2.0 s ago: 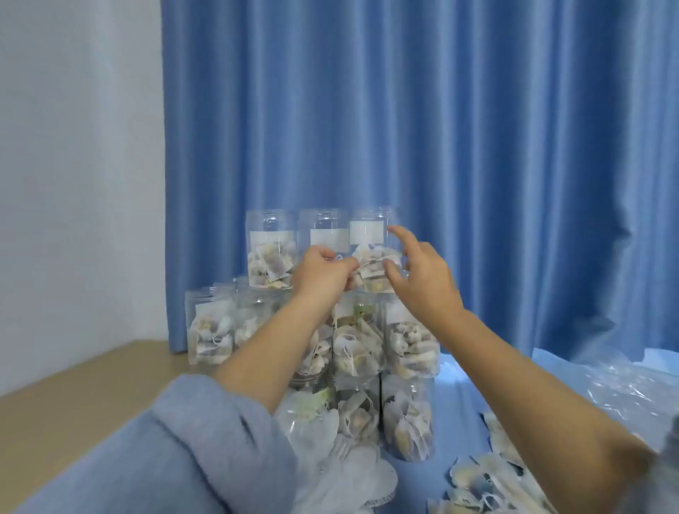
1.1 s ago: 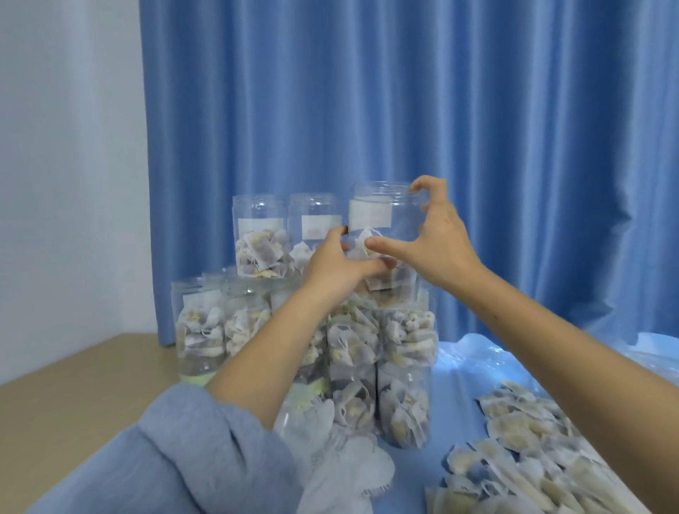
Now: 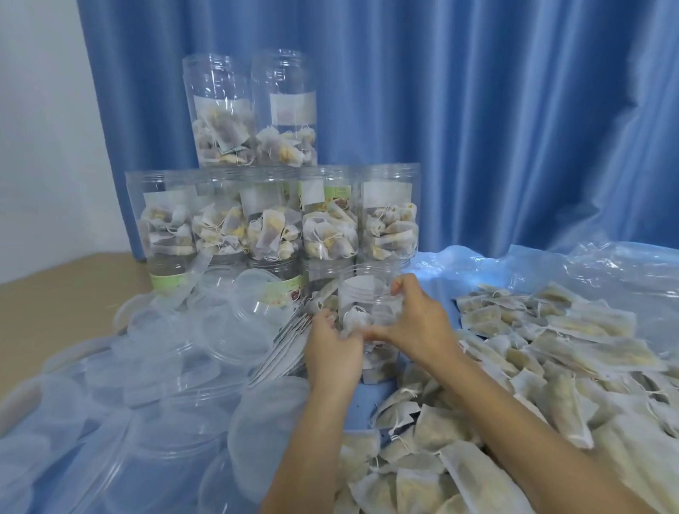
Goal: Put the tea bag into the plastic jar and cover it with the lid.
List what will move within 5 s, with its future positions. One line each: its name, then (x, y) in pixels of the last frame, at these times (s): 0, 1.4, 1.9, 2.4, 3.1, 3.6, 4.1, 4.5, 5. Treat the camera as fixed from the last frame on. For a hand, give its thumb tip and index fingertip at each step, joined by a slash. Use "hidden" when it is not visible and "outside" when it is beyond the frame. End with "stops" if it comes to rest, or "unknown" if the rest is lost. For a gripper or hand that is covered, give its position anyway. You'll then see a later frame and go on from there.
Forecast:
round printed seal liner: hidden hidden hidden hidden hidden (305, 320) (307, 323) (305, 326) (349, 238)
clear plastic lid: hidden hidden hidden hidden (267, 302) (267, 302) (273, 284) (283, 290) (262, 281)
left hand: (359, 330)/(331, 304) (358, 323)/(347, 303) (292, 314)/(300, 298) (266, 317)/(268, 298) (259, 319)/(227, 295) (276, 315)/(278, 332) (286, 303)/(288, 304) (268, 273)/(276, 279) (200, 270)/(244, 278)
right hand: (353, 331)/(392, 294) (437, 248)/(424, 257) (319, 307)/(306, 305) (325, 342)/(288, 317) (322, 331)/(312, 318) (319, 321)/(317, 320) (321, 319)/(317, 312) (326, 305)/(321, 297) (379, 245)/(374, 250)

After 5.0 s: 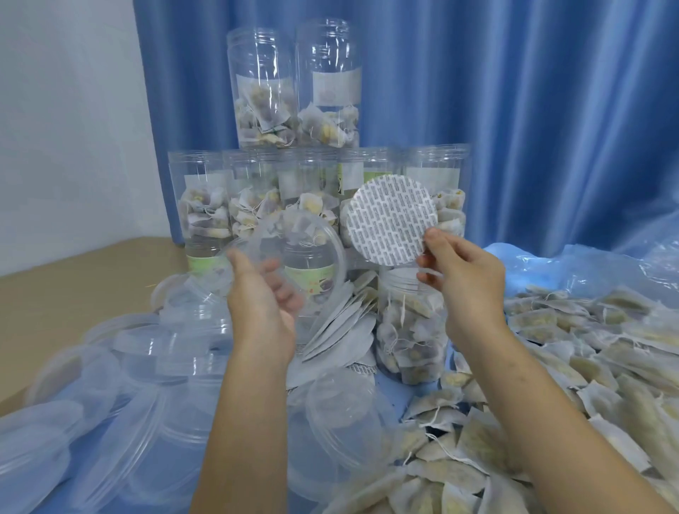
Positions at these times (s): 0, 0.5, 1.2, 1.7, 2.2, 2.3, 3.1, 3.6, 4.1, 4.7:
clear plastic jar of tea bags: (412, 325) (412, 325) (412, 325) (412, 325) (421, 325) (431, 311) (356, 265) (357, 271) (358, 266) (355, 246)
round printed seal liner: (393, 220) (349, 256) (420, 211) (410, 265) (431, 282) (452, 271) hidden hidden hidden (430, 232)
clear plastic lid: (297, 263) (344, 255) (420, 214) (416, 269) (429, 284) (448, 273) (424, 269) (424, 278) (423, 264) (406, 238)
left hand: (235, 247)/(279, 258) (311, 220)/(321, 235) (346, 224)/(354, 240) (338, 237)/(342, 245) (350, 245)/(353, 248) (360, 247)/(359, 252) (315, 234)/(308, 222) (321, 237)/(305, 226) (322, 232)/(320, 243) (316, 257)/(311, 183)
right hand: (427, 229)/(421, 234) (389, 243)/(361, 257) (392, 225)/(408, 176) (378, 282)/(388, 246) (400, 317)/(412, 245) (418, 300)/(433, 227) (433, 277)/(436, 211) (414, 280)/(420, 226) (425, 305)/(441, 203) (400, 274)/(435, 192)

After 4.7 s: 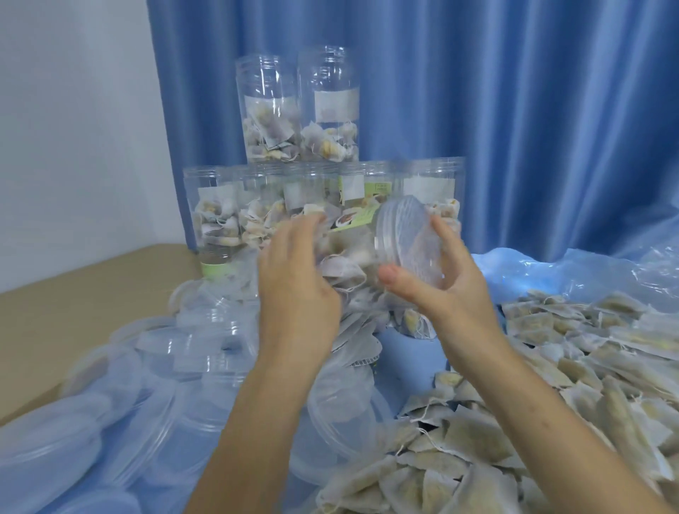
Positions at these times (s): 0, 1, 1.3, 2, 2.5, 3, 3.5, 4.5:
clear plastic jar of tea bags: (359, 252) (129, 295) (140, 326) (157, 227) stops
clear plastic jar of tea bags: (329, 104) (329, 104) (329, 104) (329, 104) (329, 104) (329, 104) (345, 87) (420, 314)
round printed seal liner: (416, 244) outside (15, 267) hidden hidden hidden hidden hidden
clear plastic lid: (410, 244) (137, 242) (141, 274) (154, 209) stops
left hand: (316, 265)/(311, 201) (16, 311)/outside (29, 331)/outside (84, 271)/(100, 245) (296, 202)/(296, 190) (334, 135)/(308, 90) (338, 117)/(286, 51) (408, 323)/(393, 285)
right hand: (384, 282)/(423, 207) outside/(16, 238) outside/(53, 268) (77, 255)/(85, 236) (293, 187)/(289, 175) (329, 102)/(364, 105) (334, 96)/(374, 66) (417, 334)/(433, 298)

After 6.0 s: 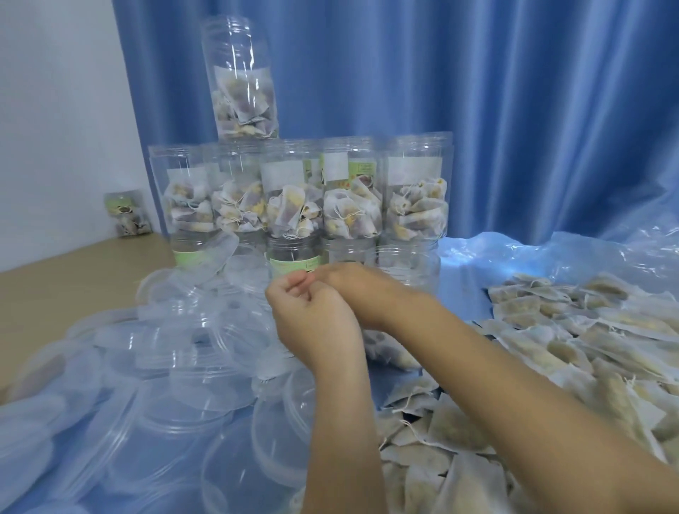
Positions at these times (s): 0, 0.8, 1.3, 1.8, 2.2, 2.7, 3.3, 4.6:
round printed seal liner: hidden (341, 262) (139, 380) outside outside (249, 198) (333, 258) (412, 224)
clear plastic lid: hidden outside outside outside (105, 491) (252, 288) (343, 267) (424, 229)
left hand: (310, 286)/(304, 269) (325, 263)/(320, 261) (108, 402)/(115, 351) outside outside (207, 242)/(184, 258) (292, 215)/(340, 204) (307, 230)/(312, 237)
right hand: (323, 296)/(311, 297) (362, 243)/(359, 230) (136, 384)/(105, 347) outside outside (187, 265)/(234, 159) (332, 276)/(345, 208) (380, 237)/(401, 200)

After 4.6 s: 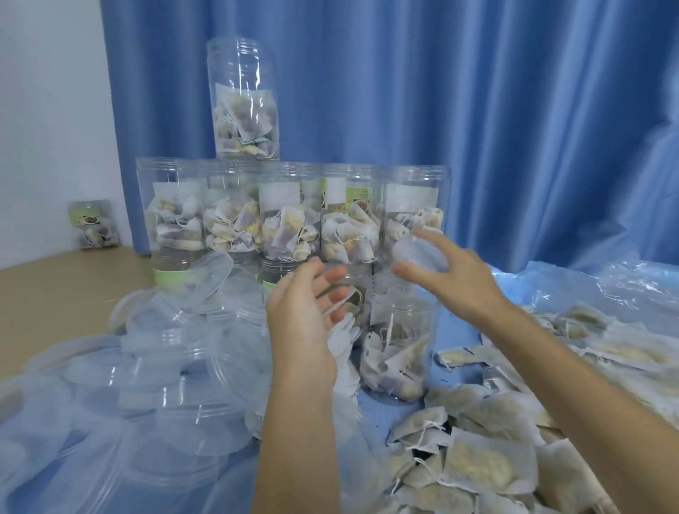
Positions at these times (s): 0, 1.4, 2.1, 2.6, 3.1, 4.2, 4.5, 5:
clear plastic jar of tea bags: (398, 339) (357, 290) (344, 307) (349, 292) (352, 280) (24, 343) (4, 382) (116, 229)
round printed seal liner: (419, 254) hidden hidden hidden hidden outside outside outside
clear plastic lid: (419, 256) (417, 287) (406, 308) (415, 290) (415, 276) (32, 261) (6, 303) (113, 206)
left hand: (321, 258)/(327, 265) (327, 240)/(337, 245) (328, 265)/(335, 276) (323, 253)/(332, 255) (312, 234)/(322, 247) outside outside outside
right hand: (389, 266)/(406, 229) (490, 278)/(456, 232) (474, 298)/(437, 274) (442, 325)/(443, 232) (433, 353)/(460, 217) outside outside outside/(24, 261)

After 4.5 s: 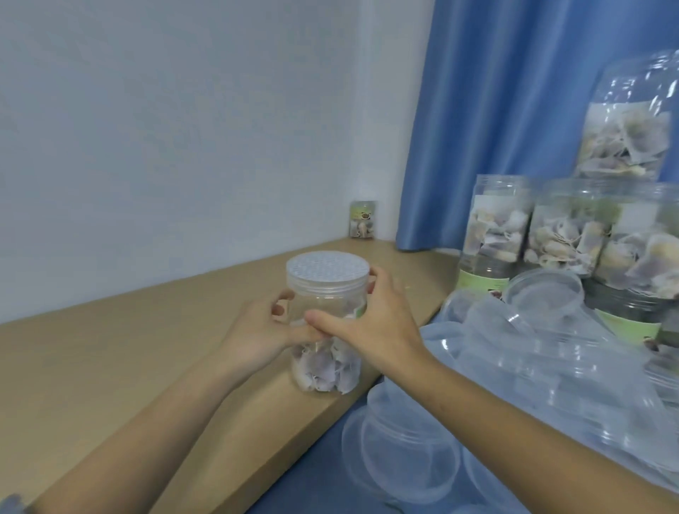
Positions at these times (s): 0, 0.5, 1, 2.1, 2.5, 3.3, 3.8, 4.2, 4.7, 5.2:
clear plastic jar of tea bags: (327, 326) (383, 225) stops
clear plastic jar of tea bags: (629, 117) (629, 117) (629, 117) (637, 112) outside outside outside outside stops
round printed seal liner: (328, 266) (379, 207) hidden hidden hidden hidden hidden hidden hidden hidden
clear plastic lid: (328, 271) (383, 207) stops
left hand: (331, 339)/(304, 295) (363, 293)/(344, 254) (423, 264)/(424, 231) (643, 139)/(572, 104) outside/(639, 61) outside outside outside outside outside
right hand: (303, 318)/(358, 261) (381, 269)/(394, 251) (422, 249)/(415, 244) (616, 124)/outside outside outside outside outside outside outside

